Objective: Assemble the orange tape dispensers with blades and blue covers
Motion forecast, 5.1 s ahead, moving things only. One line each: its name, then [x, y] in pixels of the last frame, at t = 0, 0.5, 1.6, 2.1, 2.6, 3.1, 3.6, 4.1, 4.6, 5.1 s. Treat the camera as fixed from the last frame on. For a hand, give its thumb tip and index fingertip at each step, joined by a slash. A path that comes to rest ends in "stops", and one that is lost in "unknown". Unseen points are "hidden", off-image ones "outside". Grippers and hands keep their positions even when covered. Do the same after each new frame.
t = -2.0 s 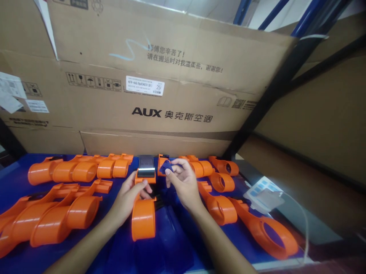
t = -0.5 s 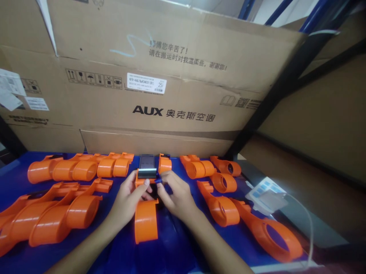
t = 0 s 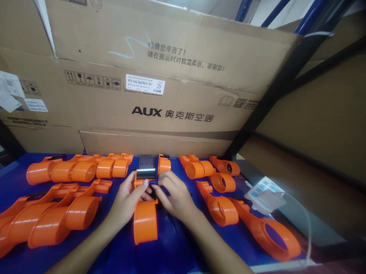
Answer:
orange tape dispenser: [145, 210] [143, 230] [123, 204] [121, 205] [139, 213] [140, 206] [143, 198] [154, 184] [156, 187] [149, 184]
small blue side cover: [159, 185] [161, 190] hidden hidden [131, 175] [127, 172] [124, 175] [136, 179] [138, 182] hidden
long curved blue cover: hidden hidden [169, 240] [166, 228] [158, 186] [155, 177] [181, 164] [162, 173] [162, 175] [160, 181]
left hand: [149, 179]/[147, 178] [158, 194]/[156, 172] [118, 164]/[139, 162] [112, 164]/[133, 157] [135, 176]/[145, 165] [131, 172]/[143, 163] [127, 175]/[143, 169] [141, 178]/[133, 169] [146, 182]/[136, 167] [138, 184]/[134, 162]
right hand: [157, 186]/[158, 191] [165, 179]/[157, 169] [148, 217]/[161, 212] [158, 203]/[162, 207] [164, 173]/[167, 180] [159, 174]/[156, 174] [186, 160]/[181, 158] [166, 179]/[164, 169] [166, 181]/[162, 171] [160, 194]/[159, 166]

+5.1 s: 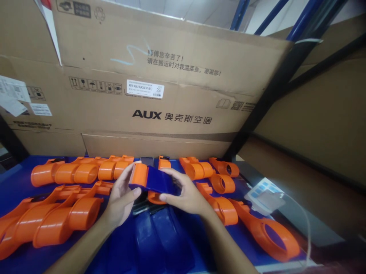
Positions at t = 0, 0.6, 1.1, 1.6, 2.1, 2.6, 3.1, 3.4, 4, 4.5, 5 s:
orange tape dispenser: [150, 185] [152, 176] [158, 190] [149, 186] [186, 155] [185, 164] [180, 167] [179, 168] stops
orange tape dispenser: [122, 166] [122, 166] [122, 166] [122, 166] [122, 166] [122, 166] [125, 166] [128, 169] [142, 167] [165, 197] [132, 182]
long curved blue cover: [161, 181] [153, 188] [162, 179] [142, 172] [181, 142] hidden hidden hidden hidden hidden hidden
left hand: [139, 185]/[135, 163] [143, 183]/[134, 172] [136, 184]/[138, 167] [128, 165]/[132, 169] [139, 174]/[138, 164] [136, 176]/[130, 160] [131, 175]/[135, 167] [133, 176]/[136, 167] [141, 181]/[143, 172] [145, 187]/[149, 171] [126, 165]/[133, 169]
right hand: [160, 194]/[160, 167] [159, 194]/[157, 173] [166, 187]/[159, 171] [154, 212]/[156, 174] [186, 161]/[193, 155] [182, 162]/[190, 157] [177, 168]/[184, 160] [177, 169]/[184, 161] [182, 164]/[181, 157] [175, 163]/[169, 164] [156, 178]/[152, 174]

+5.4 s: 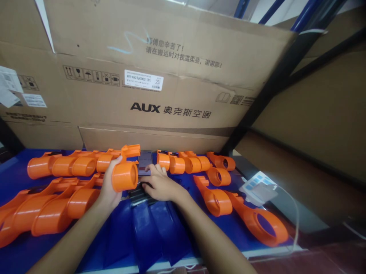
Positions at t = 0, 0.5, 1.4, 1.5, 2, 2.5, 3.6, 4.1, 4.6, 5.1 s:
orange tape dispenser: [125, 170] [124, 169] [135, 177] [140, 182] [141, 194] [142, 195] [142, 193] [143, 194] [145, 198] [133, 189]
silver metal blade: hidden hidden [153, 169] [159, 166] [163, 159] [162, 160] [157, 159] [155, 159] [148, 162] [138, 154]
left hand: [122, 157]/[126, 160] [121, 156]/[124, 160] [133, 162]/[135, 163] [140, 167]/[140, 163] [141, 167]/[141, 178] [140, 166]/[143, 171] [139, 166]/[141, 166] [141, 167]/[143, 166] [146, 170]/[147, 165] [132, 160]/[130, 172]
right hand: [145, 184]/[139, 181] [145, 185]/[141, 184] [160, 162]/[160, 160] [165, 159]/[165, 157] [169, 158]/[170, 153] [168, 160]/[169, 157] [167, 160]/[165, 159] [166, 163]/[164, 163] [160, 169]/[157, 168] [159, 190]/[156, 187]

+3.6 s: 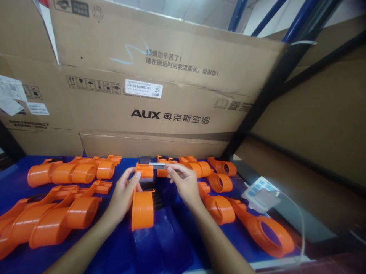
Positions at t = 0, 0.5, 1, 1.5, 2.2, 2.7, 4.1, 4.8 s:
orange tape dispenser: [143, 202] [143, 203] [146, 207] [133, 197] [135, 200] [135, 201] [150, 213] [144, 211]
silver metal blade: [157, 165] [155, 166] [149, 168] [139, 161] [142, 163] [142, 163] hidden hidden
black blade holder: hidden hidden hidden [153, 194] [153, 194] [154, 195] [152, 175] [145, 174]
left hand: [139, 173]/[142, 173] [141, 174]/[143, 173] [146, 177]/[147, 172] [133, 167]/[130, 179] [135, 169]/[134, 181] [136, 169]/[134, 180] [150, 184]/[148, 176] [146, 182]/[143, 180]
right hand: [168, 167]/[165, 165] [166, 170]/[164, 170] [161, 176]/[157, 175] [160, 197]/[156, 194] [160, 198]/[158, 196] [161, 199]/[158, 195] [162, 179]/[158, 172] [167, 195]/[164, 194]

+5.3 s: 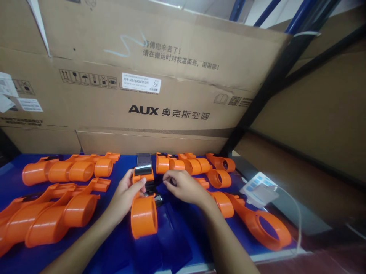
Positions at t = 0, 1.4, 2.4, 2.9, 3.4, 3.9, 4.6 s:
orange tape dispenser: [144, 208] [144, 209] [143, 212] [144, 222] [139, 220] [135, 211] [138, 215]
small blue side cover: [167, 181] [156, 179] [155, 181] [154, 182] [149, 181] [138, 172] [140, 175]
long curved blue cover: hidden hidden hidden hidden hidden [165, 216] [162, 189]
left hand: [146, 178]/[142, 176] [147, 177]/[143, 177] [147, 178]/[146, 174] [155, 191]/[156, 171] [151, 181]/[153, 171] [137, 171]/[149, 171] [141, 175]/[149, 169]
right hand: [166, 182]/[164, 184] [157, 179]/[160, 185] [158, 184]/[167, 187] [157, 173]/[159, 171] [158, 171]/[159, 176] [164, 207]/[167, 202] [168, 170]/[174, 175]

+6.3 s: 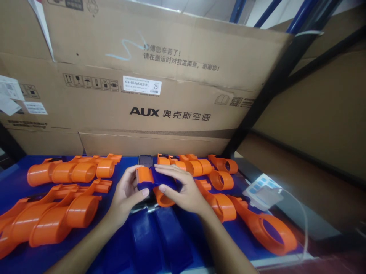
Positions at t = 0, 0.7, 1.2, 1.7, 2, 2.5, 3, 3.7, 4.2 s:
orange tape dispenser: [156, 189] [151, 176] [148, 177] [148, 169] [123, 164] [127, 167] [127, 170] stops
orange tape dispenser: [106, 167] [106, 167] [106, 167] [106, 167] [106, 167] [106, 167] [108, 168] [164, 205] [164, 201]
long curved blue cover: [166, 180] [157, 187] [164, 180] [163, 158] hidden hidden hidden hidden hidden
black blade holder: hidden hidden hidden [165, 146] [127, 150] hidden hidden hidden hidden
left hand: [149, 188]/[143, 166] [145, 183]/[137, 174] [147, 189]/[142, 163] [145, 180]/[141, 169] [128, 170]/[116, 164] [124, 169]/[118, 154] [105, 173]/[111, 159] [152, 219]/[170, 188] [157, 178]/[158, 162]
right hand: [160, 186]/[156, 169] [153, 196]/[157, 171] [157, 192]/[162, 165] [176, 166]/[162, 160] [183, 162]/[165, 161] [184, 163]/[163, 169] [189, 162]/[166, 167] [172, 162]/[163, 164] [170, 163]/[166, 176]

